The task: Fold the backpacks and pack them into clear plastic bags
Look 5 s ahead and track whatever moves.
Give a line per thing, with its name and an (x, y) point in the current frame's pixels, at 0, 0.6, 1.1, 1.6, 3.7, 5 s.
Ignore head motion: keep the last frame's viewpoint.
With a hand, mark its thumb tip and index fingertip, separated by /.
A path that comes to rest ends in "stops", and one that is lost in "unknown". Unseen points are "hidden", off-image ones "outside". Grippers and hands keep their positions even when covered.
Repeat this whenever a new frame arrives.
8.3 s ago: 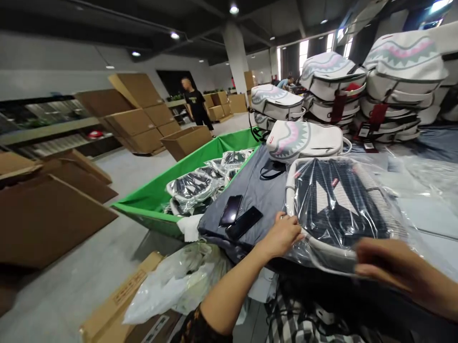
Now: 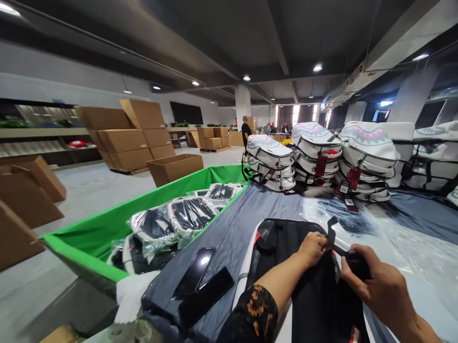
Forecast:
white shark-print backpack with black back: (304, 286) (310, 300) (301, 284) (297, 289) (293, 259) (292, 289)
left hand: (330, 247)/(331, 253) (333, 255)/(331, 267) (292, 272)/(286, 276) (282, 249)/(283, 234) (296, 239)/(296, 237) (297, 309)/(307, 287)
right hand: (343, 257)/(347, 253) (355, 223)/(349, 218) (297, 235)/(298, 222) (309, 253)/(308, 239) (290, 260)/(278, 244) outside

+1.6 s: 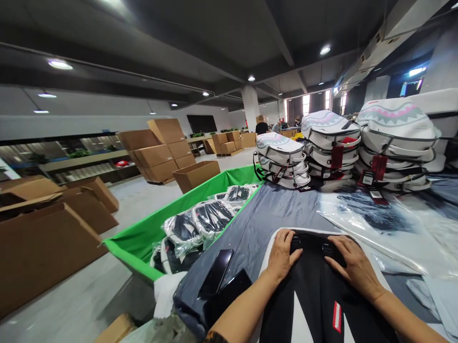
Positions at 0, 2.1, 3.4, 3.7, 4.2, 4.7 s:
white shark-print backpack with black back: (318, 295) (312, 261) (313, 294) (336, 323) (332, 304) (325, 288)
clear plastic bag: hidden hidden (376, 224) (376, 224) (385, 224) (363, 223)
left hand: (299, 251)/(298, 235) (314, 240)/(314, 237) (320, 316)/(330, 293) outside/(338, 327) (346, 308)/(337, 269) (339, 311)/(333, 270)
right hand: (329, 255)/(327, 240) (310, 262)/(295, 246) outside (327, 339)/(317, 329) (367, 242)/(359, 241) (363, 236)/(367, 234)

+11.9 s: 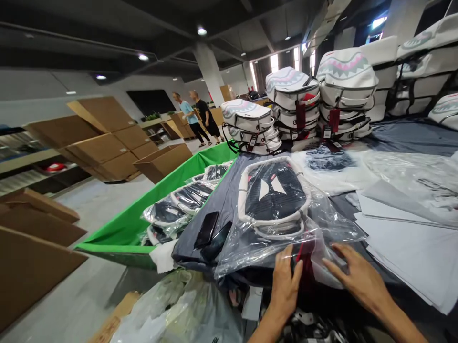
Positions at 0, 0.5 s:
left hand: (299, 265)/(294, 253) (319, 259)/(322, 253)
right hand: (326, 257)/(331, 249) (324, 299)/(323, 264)

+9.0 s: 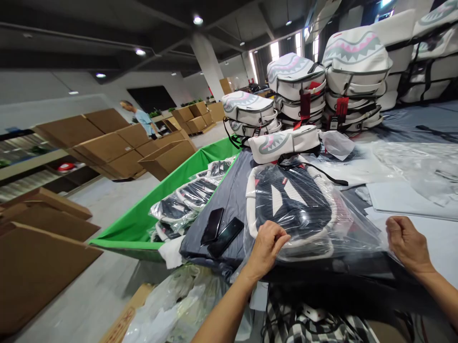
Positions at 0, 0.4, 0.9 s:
right hand: (389, 221)/(391, 225) (387, 221)/(389, 228) (400, 219)/(399, 227)

